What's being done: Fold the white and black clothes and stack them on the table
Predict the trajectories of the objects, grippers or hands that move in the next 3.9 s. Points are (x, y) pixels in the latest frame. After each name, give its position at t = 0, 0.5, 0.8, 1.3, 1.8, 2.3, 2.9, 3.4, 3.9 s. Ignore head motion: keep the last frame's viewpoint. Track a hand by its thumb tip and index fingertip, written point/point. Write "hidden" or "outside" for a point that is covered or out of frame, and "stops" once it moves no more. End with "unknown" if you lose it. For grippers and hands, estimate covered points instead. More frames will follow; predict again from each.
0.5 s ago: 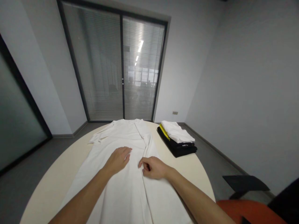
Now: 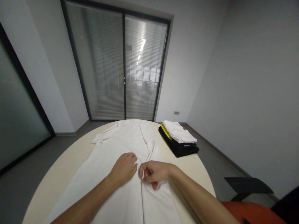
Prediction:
left hand: (135, 164)/(136, 164) (144, 189)/(151, 180) (144, 188)/(149, 181) (143, 189)/(149, 187) outside outside/(193, 221) (154, 193)/(158, 171) (154, 188)/(155, 171) (144, 174)/(148, 171)
right hand: (146, 181)/(142, 177) (145, 143)/(148, 139) (142, 137)/(142, 135) (157, 145)/(157, 143) (157, 145)/(158, 146) (150, 150)/(150, 144) (147, 139)/(150, 141) (143, 134)/(145, 134) (141, 134)/(143, 135)

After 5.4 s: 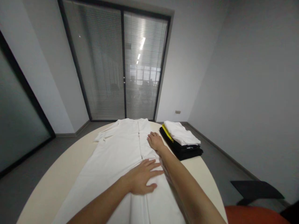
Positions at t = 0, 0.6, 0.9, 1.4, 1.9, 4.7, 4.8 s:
left hand: (154, 190)/(164, 174) outside outside outside outside (92, 141)/(91, 140) (86, 144)/(83, 142)
right hand: (149, 138)/(149, 136) (155, 147)/(154, 142) (156, 147)/(154, 144) (156, 146)/(154, 144) (143, 156)/(141, 157) (146, 147)/(147, 141) (148, 148)/(149, 142)

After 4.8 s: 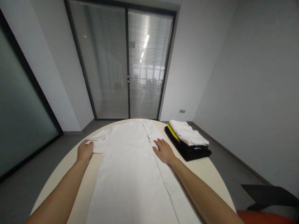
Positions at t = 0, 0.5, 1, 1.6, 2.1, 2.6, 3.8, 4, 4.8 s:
left hand: (93, 142)/(90, 140) (97, 142)/(90, 137) (96, 145)/(91, 144) (95, 141)/(95, 136) (101, 136)/(101, 128) (125, 141)/(127, 131) (111, 151)/(113, 144) (114, 149)/(115, 142) (114, 147)/(115, 146)
right hand: (154, 147)/(154, 141) (158, 146)/(159, 140) (157, 142)/(160, 140) stops

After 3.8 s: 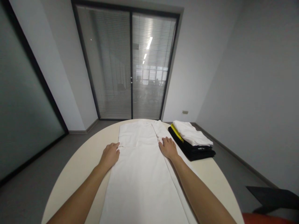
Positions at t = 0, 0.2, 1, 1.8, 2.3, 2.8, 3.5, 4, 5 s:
white T-shirt: (144, 162) (144, 162) (145, 162) (145, 162) (143, 162) (145, 161) (149, 160) (158, 159) (160, 162)
left hand: (117, 150)/(119, 143) (120, 148)/(120, 142) (120, 146)/(121, 145) (120, 146)/(121, 146) (125, 149)/(125, 145) (127, 153)/(127, 156) (127, 163)/(128, 158) (148, 167)/(152, 167) (157, 188)/(166, 186)
right hand: (161, 143)/(163, 139) (161, 143)/(163, 139) (160, 143)/(162, 138) (160, 143)/(162, 139) (156, 141)/(156, 136) (120, 139)/(124, 137) (128, 137)/(128, 139) unknown

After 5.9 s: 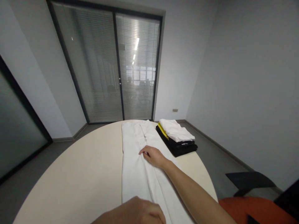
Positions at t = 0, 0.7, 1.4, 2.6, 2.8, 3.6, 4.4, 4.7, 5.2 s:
white T-shirt: (146, 161) (145, 162) (139, 158) stops
right hand: (145, 155)/(139, 155) (139, 158)/(138, 149) (132, 147)/(134, 140) (139, 166)/(136, 154) (140, 170)/(137, 155) (137, 157)/(138, 158) (126, 223)/(123, 207) outside/(106, 219) outside/(117, 187)

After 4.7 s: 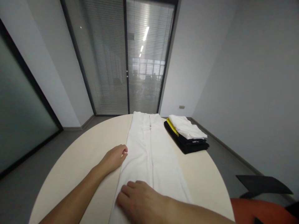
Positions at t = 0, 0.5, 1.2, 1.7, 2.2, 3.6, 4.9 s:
left hand: (125, 153)/(127, 154) (134, 156)/(135, 148) unknown
right hand: (121, 220)/(119, 205) (130, 223)/(128, 177) outside/(124, 191) (120, 214)/(123, 208) outside/(111, 218) (159, 173)/(153, 175) (160, 197)/(155, 181)

